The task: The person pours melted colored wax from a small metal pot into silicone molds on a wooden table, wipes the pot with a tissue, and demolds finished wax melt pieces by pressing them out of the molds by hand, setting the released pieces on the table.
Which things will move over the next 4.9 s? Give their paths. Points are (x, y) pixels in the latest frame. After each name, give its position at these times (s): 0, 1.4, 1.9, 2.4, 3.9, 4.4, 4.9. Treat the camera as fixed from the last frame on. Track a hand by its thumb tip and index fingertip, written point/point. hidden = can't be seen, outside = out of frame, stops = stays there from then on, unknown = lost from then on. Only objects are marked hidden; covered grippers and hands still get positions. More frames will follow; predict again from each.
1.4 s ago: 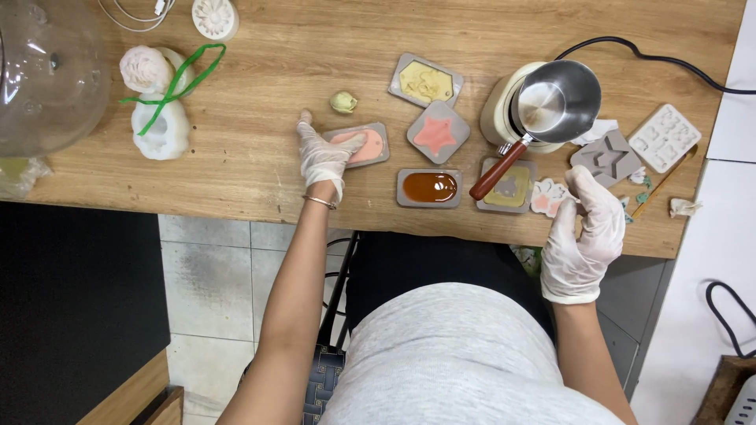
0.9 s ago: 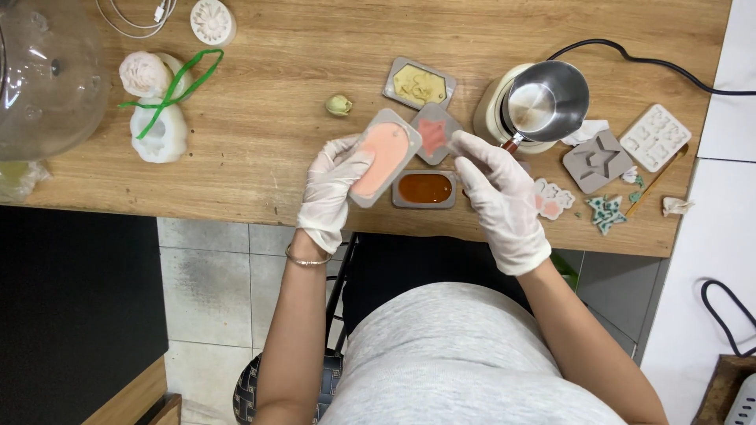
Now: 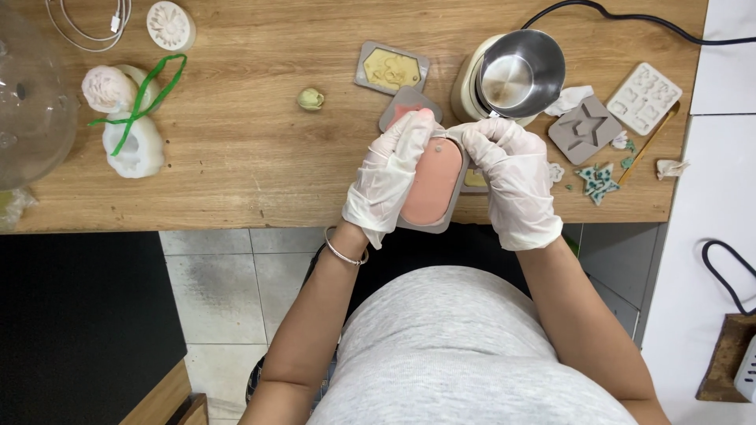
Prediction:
grey oval silicone mold: (431, 183) (427, 126) (435, 141) (403, 140) (332, 168) stops
pink oval wax piece: (432, 182) (426, 126) (435, 141) (402, 141) (331, 169) stops
large crumpled white tissue: (571, 99) (571, 99) (571, 99) (571, 99) (496, 71) (494, 80) (687, 45)
left hand: (426, 126)/(443, 124) (381, 69)/(407, 80) (386, 107)/(424, 104) (373, 140)/(389, 120) (489, 158)/(486, 152) (496, 141)/(484, 152) (480, 161)/(481, 152)
right hand: (467, 132)/(455, 139) (474, 135)/(454, 144) (480, 140)/(460, 150) (554, 181)/(537, 182) (511, 92)/(504, 85) (502, 88)/(505, 81) (683, 66)/(685, 58)

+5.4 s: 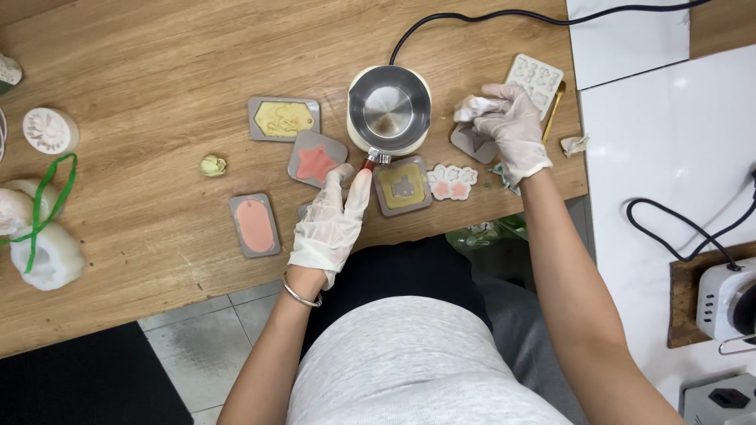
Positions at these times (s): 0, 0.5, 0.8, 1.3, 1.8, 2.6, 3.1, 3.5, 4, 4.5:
grey oval silicone mold: (255, 226) (255, 226) (255, 226) (255, 226) (255, 226) (266, 219) (235, 223) (269, 206) (318, 191) (326, 201)
pink oval wax piece: (255, 226) (255, 226) (255, 226) (255, 226) (255, 226) (267, 219) (236, 222) (271, 206) (319, 191) (326, 202)
large crumpled white tissue: (475, 109) (441, 78) stops
teal and white wax star: (504, 175) (504, 175) (507, 173) (515, 128) (372, 127) stops
left hand: (367, 178)/(349, 171) (310, 191)/(314, 188) (314, 190)/(317, 189) (306, 201)/(308, 205) (227, 251)/(223, 252) (261, 232)/(260, 237) (226, 243)/(233, 243) (255, 234)/(255, 232) (288, 196)/(304, 194) (292, 199)/(309, 194)
right hand: (480, 118)/(492, 93) (506, 193)/(541, 170) (490, 184)/(524, 161) (508, 143)/(526, 117) (408, 144)/(408, 115) (301, 258)/(290, 245) (242, 242)/(241, 186) (302, 178)/(298, 168) (345, 160)/(331, 158) (346, 163)/(328, 160)

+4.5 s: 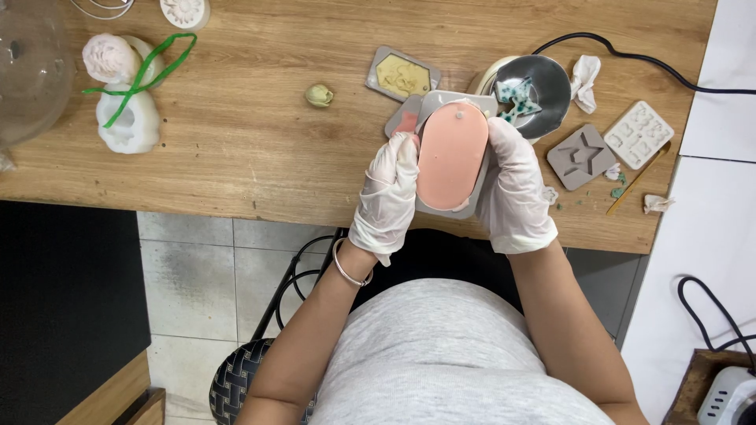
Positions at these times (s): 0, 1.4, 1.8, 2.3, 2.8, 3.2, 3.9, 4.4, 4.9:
grey oval silicone mold: (454, 155) (462, 200) (445, 167) (442, 150) (427, 149) (422, 151) (423, 145) (446, 165) (447, 183)
pink oval wax piece: (451, 156) (464, 202) (448, 167) (462, 167) (452, 160) (442, 161) (445, 155) (502, 145) (553, 165)
left hand: (413, 144)/(423, 147) (432, 164)/(441, 166) (415, 154)/(421, 148) (437, 167)/(434, 155) (417, 159)/(421, 142) (411, 165)/(424, 158) (439, 180)/(439, 142) (449, 190)/(449, 139) (441, 213)/(457, 160)
right hand: (492, 122)/(470, 115) (499, 160)/(473, 161) (462, 185)/(500, 143) (441, 194)/(483, 142) (434, 198)/(477, 143) (429, 199)/(475, 142) (435, 200)/(475, 138) (550, 175)/(521, 167) (600, 192)/(553, 171)

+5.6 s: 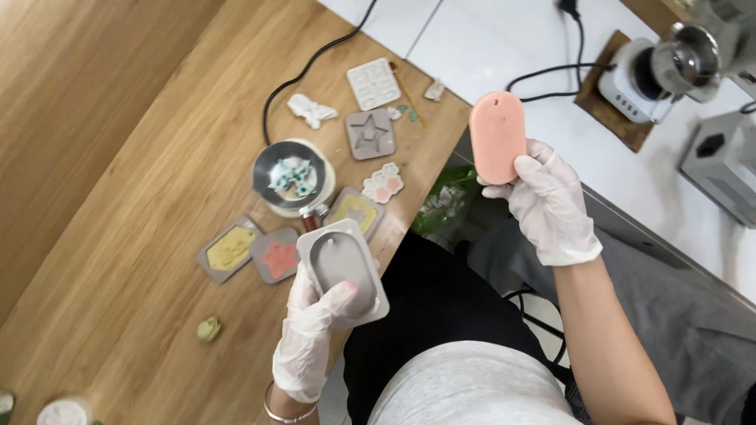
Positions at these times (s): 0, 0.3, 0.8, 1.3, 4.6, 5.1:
grey oval silicone mold: (343, 273) (416, 240) (510, 162) (501, 146) (448, 136) (346, 227)
pink oval wax piece: (497, 137) (580, 107) (641, 88) (613, 94) hidden hidden
left hand: (351, 284)/(342, 242) (427, 242)/(416, 220) (524, 155)/(502, 147) (510, 141)/(496, 132) (463, 150)/(427, 131) (381, 234)/(331, 228)
right hand: (524, 157)/(506, 145) (611, 129)/(591, 118) (683, 93)/(657, 89) (656, 85)/(634, 90) outside (371, 208)/(368, 196)

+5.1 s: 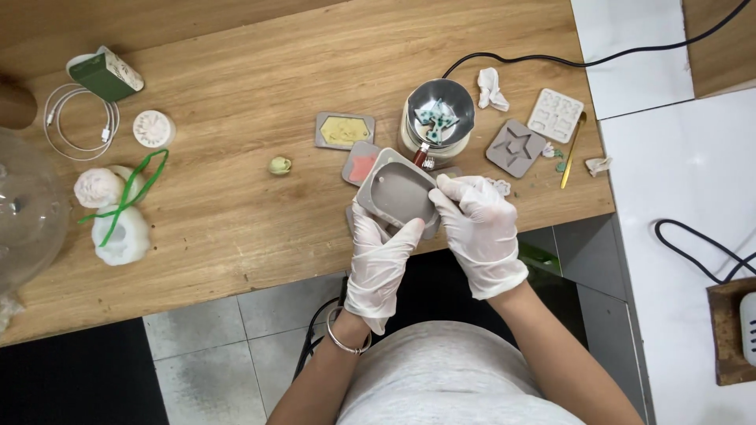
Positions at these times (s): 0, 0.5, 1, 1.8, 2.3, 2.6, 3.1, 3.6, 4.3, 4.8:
grey oval silicone mold: (399, 192) (397, 194) (358, 200) (386, 224) (408, 214) (419, 215) (453, 200) (466, 193) stops
left hand: (420, 223)/(388, 183) (416, 221)/(383, 189) (369, 219)/(341, 193) (377, 222)/(370, 202) (400, 227)/(391, 191) (415, 220)/(407, 187) (456, 191)/(447, 183) (468, 180)/(459, 174) stops
right hand: (431, 196)/(439, 184) (424, 193)/(433, 191) (467, 171)/(463, 177) (476, 174)/(472, 169) (475, 184)/(465, 169) (467, 171)/(466, 156) (464, 190)/(457, 180) (470, 176)/(466, 175) stops

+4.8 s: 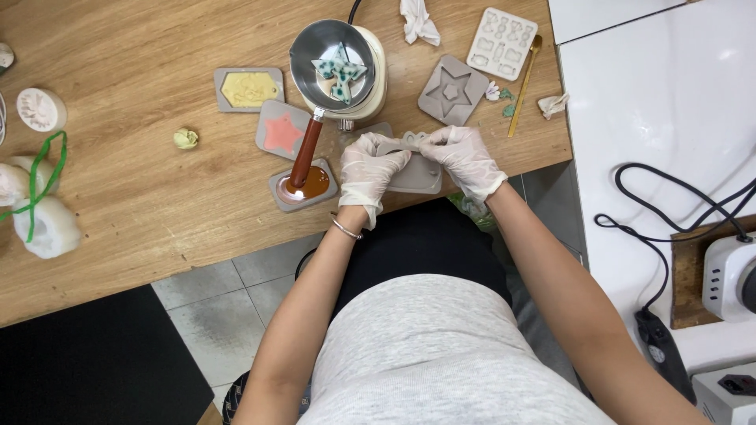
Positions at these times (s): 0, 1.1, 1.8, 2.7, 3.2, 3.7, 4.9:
grey oval silicone mold: (411, 166) (402, 161) (397, 152) (403, 151) (398, 164) (250, 210) (222, 206)
left hand: (409, 154)/(400, 146) (395, 145)/(384, 138) (389, 136)/(377, 129) (393, 140)/(383, 136) (394, 152)/(385, 149) (240, 210)/(228, 209) (393, 160)/(397, 165)
right hand: (422, 148)/(423, 146) (429, 144)/(422, 139) (427, 158)/(416, 132) (432, 129)/(425, 137) (420, 133)/(417, 133) (415, 170)/(424, 122) (403, 172)/(414, 136)

